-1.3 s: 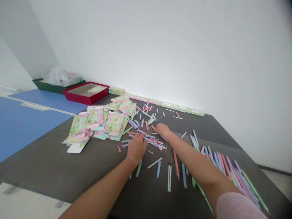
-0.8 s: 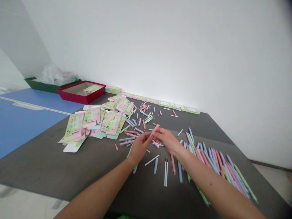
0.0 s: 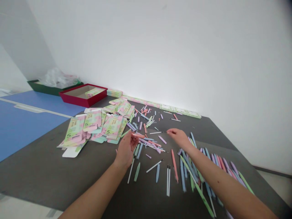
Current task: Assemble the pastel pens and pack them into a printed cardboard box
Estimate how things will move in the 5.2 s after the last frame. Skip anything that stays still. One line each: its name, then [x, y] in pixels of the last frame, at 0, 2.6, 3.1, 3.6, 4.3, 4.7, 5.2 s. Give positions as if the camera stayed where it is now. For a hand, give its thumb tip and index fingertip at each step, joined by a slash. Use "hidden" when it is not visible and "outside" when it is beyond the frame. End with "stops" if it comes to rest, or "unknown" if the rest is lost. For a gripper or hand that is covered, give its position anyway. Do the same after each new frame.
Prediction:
pink pen rear barrel: [136, 135] [146, 147] [147, 147] [146, 144] [148, 145] [145, 144] [136, 140]
white pen refill: [156, 133] hidden hidden [219, 164] [167, 168] [166, 166] [161, 149]
left hand: [132, 131]/[134, 135] [151, 148]/[152, 147] [151, 148]/[151, 146] [150, 144]/[150, 146] [143, 140]/[147, 142] [142, 139]/[147, 140] [133, 134]/[135, 135]

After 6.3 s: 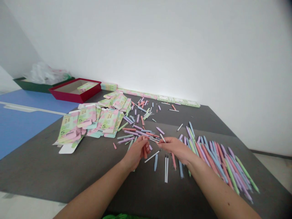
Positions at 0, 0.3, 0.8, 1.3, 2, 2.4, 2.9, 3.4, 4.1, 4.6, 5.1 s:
pink pen rear barrel: [145, 151] [147, 156] [138, 146] [137, 144] [142, 150] [143, 151] [142, 146] [143, 143] [146, 145] stops
white pen refill: [163, 139] [160, 141] [167, 115] [154, 113] [168, 138] [165, 142] [164, 142] [167, 135] [165, 139] stops
left hand: [149, 139]/[150, 140] [155, 145]/[155, 149] [140, 133]/[140, 138] [138, 132]/[139, 138] [145, 134]/[147, 139] [148, 137]/[149, 141] [148, 137]/[148, 140] [155, 144]/[153, 140] [158, 147]/[155, 139] [158, 149]/[155, 140] [158, 148]/[155, 142]
right hand: [159, 144]/[158, 147] [154, 148]/[156, 150] [164, 118]/[162, 119] [153, 115]/[154, 114] [156, 142]/[155, 142] [155, 143]/[155, 145] [157, 142]/[153, 142] [159, 136]/[157, 135] [157, 140]/[155, 141] [156, 140]/[155, 144] [156, 141]/[155, 146]

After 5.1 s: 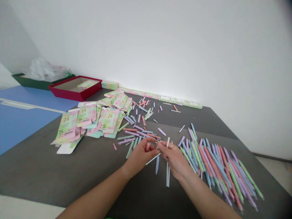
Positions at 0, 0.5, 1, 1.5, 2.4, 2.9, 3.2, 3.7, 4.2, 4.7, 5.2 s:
pink pen rear barrel: [148, 147] [148, 146] [149, 147] [144, 147] [146, 149] [146, 148] [146, 147] [146, 146] [157, 146] [157, 141] [169, 149]
white pen refill: [168, 144] [165, 144] [165, 145] [167, 144] [157, 151] [156, 149] [159, 147] [153, 152] [160, 145] [166, 138] [179, 135]
left hand: [160, 151]/[157, 144] [160, 150]/[157, 144] [160, 151]/[159, 144] [145, 137]/[149, 136] [142, 139]/[144, 140] [144, 142]/[146, 142] [145, 141]/[148, 140] [143, 141]/[147, 139] [150, 143]/[151, 144] [150, 142]/[151, 141] [161, 151]/[162, 146]
right hand: [159, 144]/[157, 148] [157, 147]/[156, 150] [158, 146]/[157, 149] [158, 145]/[157, 148] [150, 156]/[148, 155] [149, 148]/[148, 146] [153, 146]/[150, 145] [155, 155]/[154, 161] [164, 149]/[157, 134] [176, 140]/[179, 129] [173, 143]/[166, 143]

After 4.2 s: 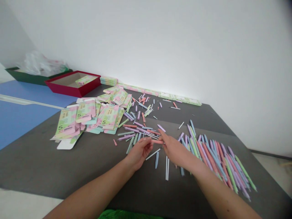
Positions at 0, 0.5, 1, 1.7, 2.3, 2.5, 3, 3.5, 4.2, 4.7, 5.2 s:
pink pen rear barrel: [156, 142] [157, 137] [169, 144] [176, 145] [175, 146] [174, 147] [171, 146] [169, 146] [173, 144] [179, 145] [178, 146]
white pen refill: [159, 140] [166, 134] [179, 131] [182, 132] [177, 133] [176, 134] [169, 137] [167, 137] [170, 135] [179, 132] [179, 133]
left hand: [150, 139]/[150, 140] [150, 138]/[150, 137] [160, 146]/[162, 142] [153, 128]/[152, 129] [157, 124]/[156, 125] [157, 123]/[155, 123] [163, 123]/[163, 125] [165, 125]/[165, 127] [168, 128]/[168, 127] [138, 111]/[138, 110] [133, 116]/[133, 116]
right hand: [164, 145]/[157, 130] [176, 136]/[178, 125] [173, 139]/[166, 138] [179, 141]/[173, 139] [176, 142]/[170, 141] [175, 142]/[169, 142] [171, 144]/[168, 149] [169, 145]/[165, 149] [172, 143]/[169, 147] [179, 141]/[173, 142] [178, 141]/[173, 141]

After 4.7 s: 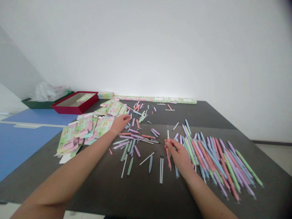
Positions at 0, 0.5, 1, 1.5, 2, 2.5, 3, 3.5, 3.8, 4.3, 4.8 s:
pink pen rear barrel: [169, 147] [168, 147] [170, 147] [171, 146] [165, 146] [159, 149] [160, 149] [162, 150] [163, 153] [162, 150] [162, 149]
white pen refill: [168, 134] [168, 134] [169, 134] [170, 134] [164, 136] [156, 143] [156, 143] hidden hidden hidden hidden
pink pen front barrel: hidden hidden hidden [139, 106] [143, 114] [142, 129] [149, 135] [154, 140] stops
left hand: [130, 119]/[131, 118] [127, 124]/[128, 125] [134, 111]/[132, 109] [141, 108]/[139, 107] [144, 116]/[145, 116] [146, 130]/[147, 132] [154, 138]/[154, 140] [158, 143]/[160, 145] [159, 144]/[161, 148] [157, 142]/[160, 145] [156, 142]/[159, 145]
right hand: [168, 143]/[164, 144] [167, 143]/[164, 143] [167, 143]/[165, 143] [169, 142]/[166, 143] [164, 145]/[161, 146] [158, 149]/[156, 152] [158, 149]/[157, 150] [160, 147]/[158, 152] [160, 148]/[157, 153] [160, 150]/[159, 150] [160, 150]/[159, 150]

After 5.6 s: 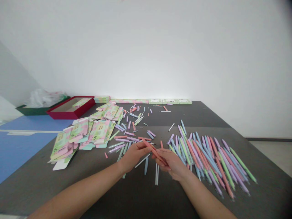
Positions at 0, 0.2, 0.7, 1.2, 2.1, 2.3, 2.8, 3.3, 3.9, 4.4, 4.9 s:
pink pen rear barrel: [160, 158] [157, 151] [163, 164] [156, 156] [158, 162] [160, 163] [160, 161] [190, 152] hidden hidden hidden
pink pen front barrel: [149, 146] [147, 143] [151, 149] [147, 145] [146, 144] [149, 147] [148, 144] [183, 143] hidden hidden hidden
left hand: [153, 148]/[156, 150] [152, 146]/[154, 150] [152, 148]/[155, 152] [152, 148]/[154, 151] [147, 143]/[151, 143] [149, 144]/[152, 146] [152, 145]/[155, 146] [154, 161]/[158, 158] [157, 190]/[163, 183] [139, 161]/[144, 154] [133, 160]/[135, 161]
right hand: [157, 148]/[152, 158] [152, 153]/[153, 155] [155, 149]/[151, 160] [152, 153]/[153, 159] [162, 173]/[158, 163] [164, 174]/[159, 165] [163, 169]/[159, 154] [187, 156]/[189, 152] [166, 172]/[162, 167] [158, 166]/[157, 161] [158, 167]/[157, 154]

